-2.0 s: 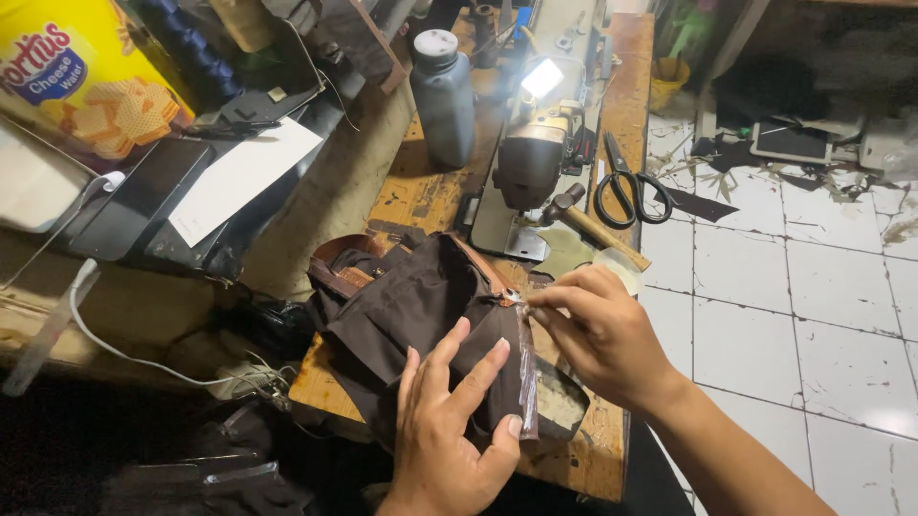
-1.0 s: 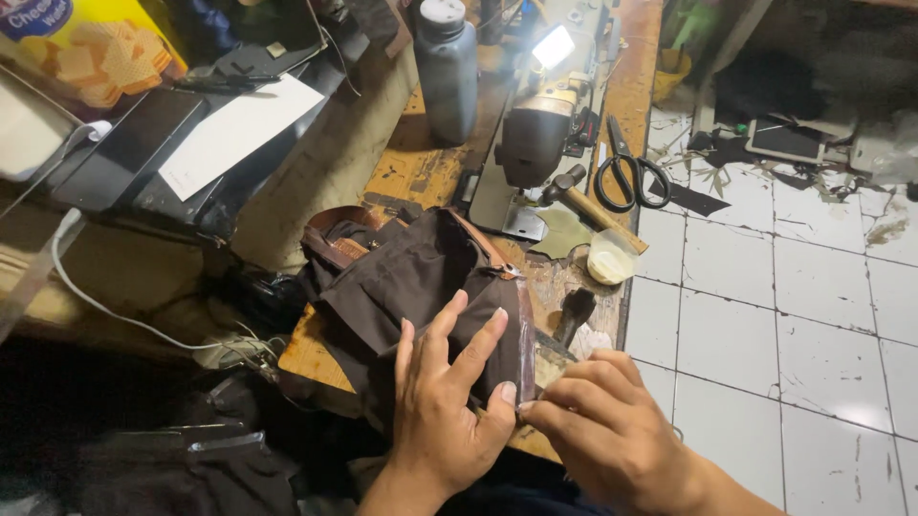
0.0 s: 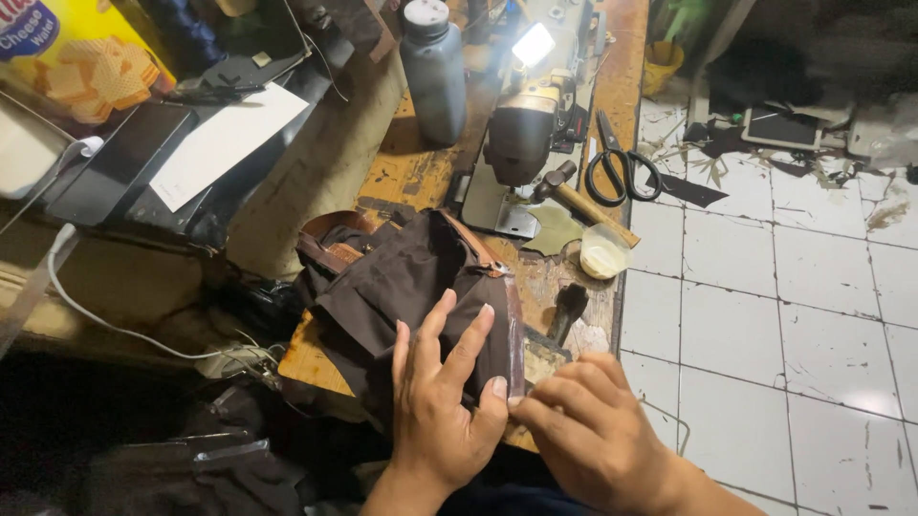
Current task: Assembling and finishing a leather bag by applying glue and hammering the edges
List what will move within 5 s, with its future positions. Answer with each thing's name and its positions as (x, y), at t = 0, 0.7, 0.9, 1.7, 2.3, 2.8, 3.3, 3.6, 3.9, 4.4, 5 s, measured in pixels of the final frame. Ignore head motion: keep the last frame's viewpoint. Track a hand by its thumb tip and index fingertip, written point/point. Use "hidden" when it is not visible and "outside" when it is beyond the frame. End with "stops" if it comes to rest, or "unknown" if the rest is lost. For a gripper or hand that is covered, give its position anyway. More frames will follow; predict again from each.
dark brown bag with leather trim: (413, 298) (430, 294) (424, 295) (401, 316) (423, 338) (443, 344) (443, 348) (445, 348) (447, 336) (449, 322) (432, 301)
small whitish glue applicator wad: (514, 403) (501, 458) (484, 436) hidden hidden hidden hidden hidden hidden hidden (621, 250)
left hand: (497, 390)/(489, 314) (490, 389)/(484, 382) (478, 384)/(474, 375) (401, 399)/(396, 387) (473, 331)/(453, 274) (433, 215)/(417, 229) (467, 232)/(446, 235) (468, 244)/(462, 238) (508, 331)/(487, 250) (518, 350)/(522, 333) (510, 369)/(521, 327)
right hand: (525, 420)/(521, 411) (515, 461)/(502, 450) (497, 442)/(483, 427) (451, 413)/(427, 390) (476, 440)/(459, 418) (484, 490)/(483, 500) unknown

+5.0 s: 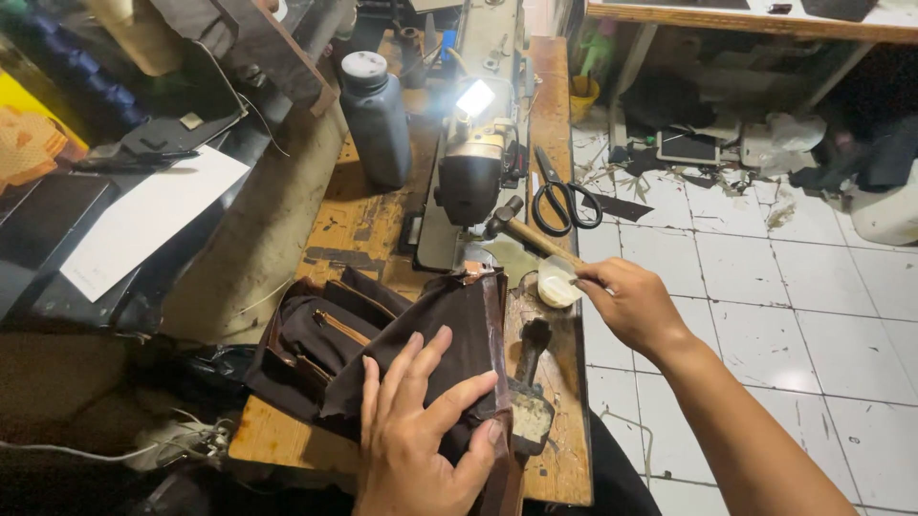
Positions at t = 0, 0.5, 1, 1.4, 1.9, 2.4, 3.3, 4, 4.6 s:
dark brown bag with leather trim: (402, 365) (403, 349) (402, 343) (410, 350) (403, 378) (387, 377) (400, 374) (394, 378) (383, 391)
small whitish glue applicator wad: (577, 282) (573, 275) (569, 268) (579, 285) (528, 397) (489, 435) hidden (493, 426) hidden
left hand: (490, 427)/(497, 381) (491, 428)/(492, 376) (496, 418)/(501, 375) (491, 424)/(496, 376) (493, 442)/(498, 372) (487, 451)/(491, 374) stops
right hand: (582, 287)/(576, 278) (562, 281)/(557, 277) (574, 269)/(569, 267) (588, 292)/(578, 283) (551, 405)/(538, 392) (517, 450)/(500, 427) (513, 429)/(511, 421) (507, 438)/(499, 425) (520, 467)/(520, 454)

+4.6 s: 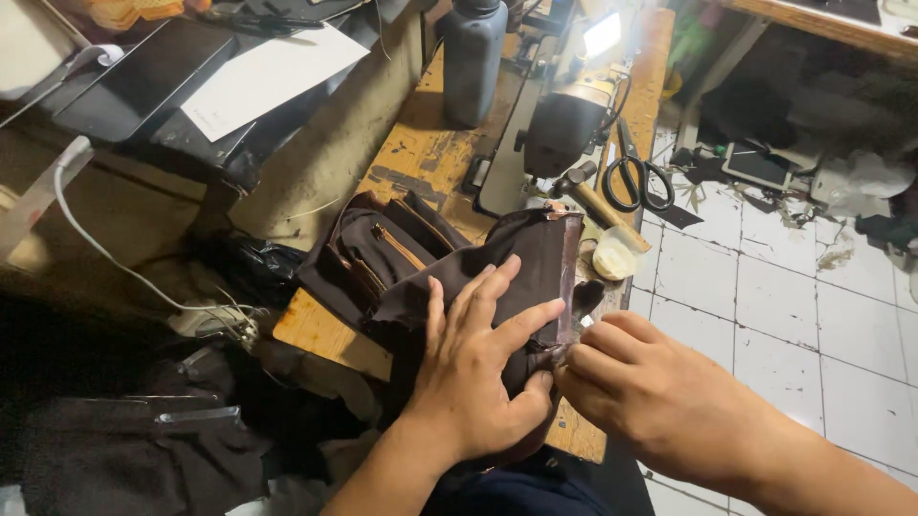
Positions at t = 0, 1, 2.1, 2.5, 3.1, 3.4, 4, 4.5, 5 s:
dark brown bag with leather trim: (452, 298) (458, 295) (500, 306) (476, 329) (497, 320) (497, 283) (473, 259) (474, 255) (477, 245)
small whitish glue applicator wad: hidden hidden (515, 495) (544, 478) (595, 448) (607, 444) (589, 419) (649, 304) (638, 243)
left hand: (539, 381)/(561, 307) (541, 384)/(564, 308) (548, 366)/(559, 354) (466, 286)/(459, 263) (523, 208)/(499, 162) (551, 374)/(563, 330) (535, 343)/(551, 333) (547, 364)/(548, 334) (540, 358)/(544, 312)
right hand: (577, 393)/(573, 384) (575, 370)/(576, 362) (528, 495)/(512, 491) outside (602, 443)/(588, 435) (614, 441)/(600, 436) (608, 413)/(591, 416) (662, 312)/(652, 292) (647, 253)/(639, 244)

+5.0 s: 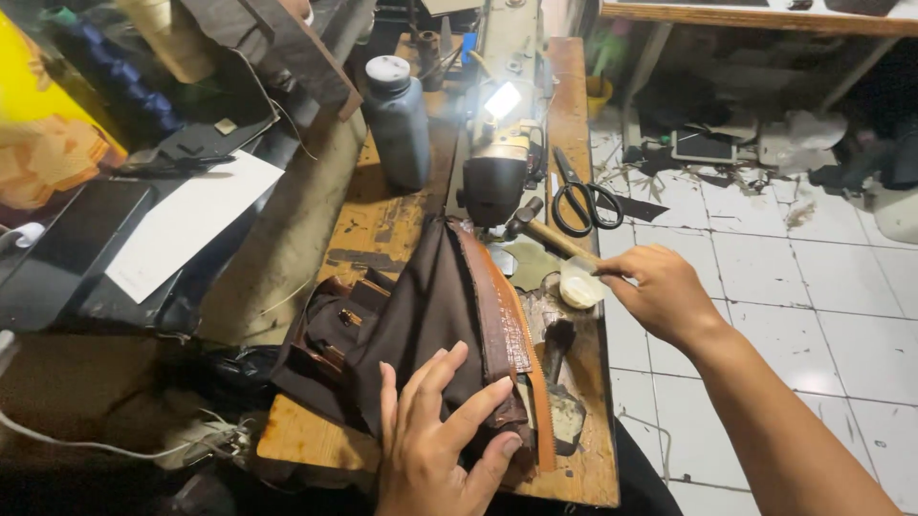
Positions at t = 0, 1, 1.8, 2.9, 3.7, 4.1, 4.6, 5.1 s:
dark brown bag with leather trim: (427, 333) (417, 336) (405, 346) (414, 348) (403, 357) (403, 359) stops
small whitish glue applicator wad: (595, 272) (583, 306) hidden (511, 423) (514, 424) (516, 425) (512, 419) (508, 414)
left hand: (513, 434)/(507, 384) (516, 438)/(508, 385) (510, 442)/(503, 386) (514, 448)/(500, 373) (516, 457)/(500, 374) (512, 460)/(501, 375) (518, 458)/(498, 374) (521, 461)/(500, 378)
right hand: (605, 281)/(596, 273) (596, 320)/(586, 302) (516, 424)/(511, 403) (517, 437)/(511, 420) (500, 447)/(500, 438) (518, 438)/(522, 435) (512, 408)/(512, 408) (531, 435)/(522, 412)

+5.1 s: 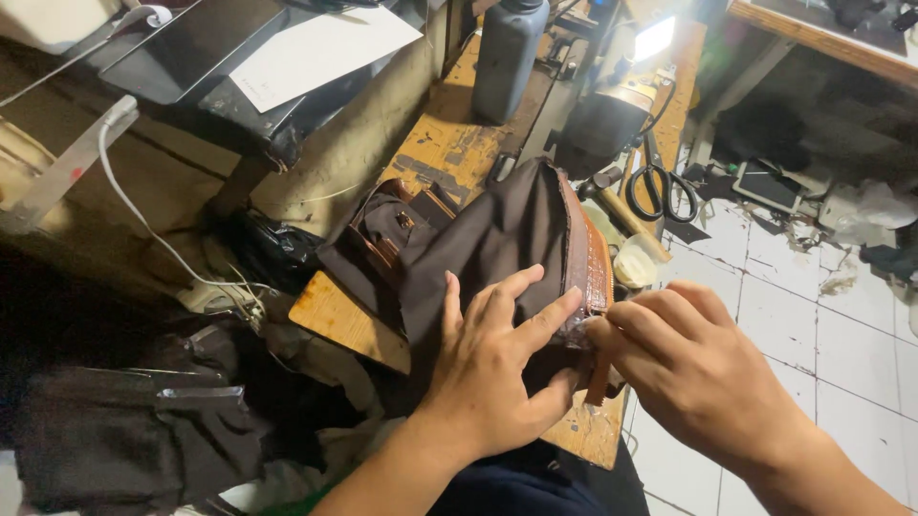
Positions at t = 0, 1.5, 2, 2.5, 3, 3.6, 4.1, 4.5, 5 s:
dark brown bag with leather trim: (480, 255) (492, 255) (500, 277) (510, 299) (477, 308) (497, 294) (480, 291) stops
small whitish glue applicator wad: (582, 330) (602, 341) (533, 444) (560, 474) (564, 408) (677, 396) hidden hidden hidden
left hand: (574, 378)/(580, 296) (572, 381)/(586, 295) (567, 295)/(554, 280) (558, 200)/(548, 203) (530, 221)/(528, 200) (585, 349)/(586, 314) (559, 391)/(554, 365) (407, 357)/(404, 356) (463, 363)/(455, 338)
right hand: (602, 353)/(595, 332) (624, 355)/(613, 343) (553, 444)/(538, 443) (578, 469)/(565, 459) (576, 412)/(568, 399) (688, 409)/(690, 398) (738, 387)/(736, 408) (713, 429)/(701, 423) (630, 214)/(634, 208)

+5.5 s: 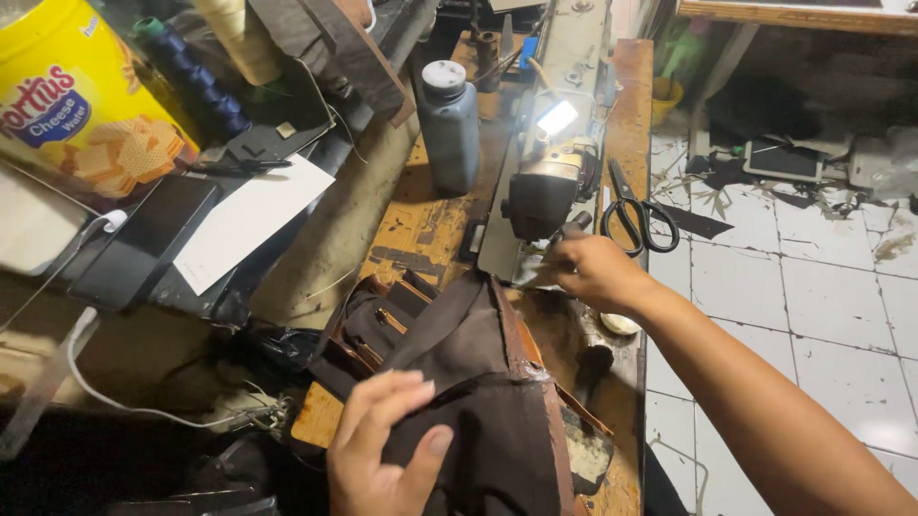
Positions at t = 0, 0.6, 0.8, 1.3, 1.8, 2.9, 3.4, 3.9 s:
pale olive-green scrap sheet: (549, 272) (589, 270) (595, 266) (665, 277) (718, 472) outside hidden hidden
left hand: (443, 424)/(431, 387) (573, 281)/(565, 279) (575, 271)/(583, 280) (527, 279)/(505, 246) (747, 499)/(736, 447) outside (665, 464)/(692, 442) (662, 490)/(688, 456)
right hand: (561, 274)/(549, 266) (579, 272)/(575, 264) (593, 255)/(590, 250) (655, 276)/(654, 258) (715, 447)/(725, 415) outside (706, 468)/(683, 440) (693, 497)/(674, 440)

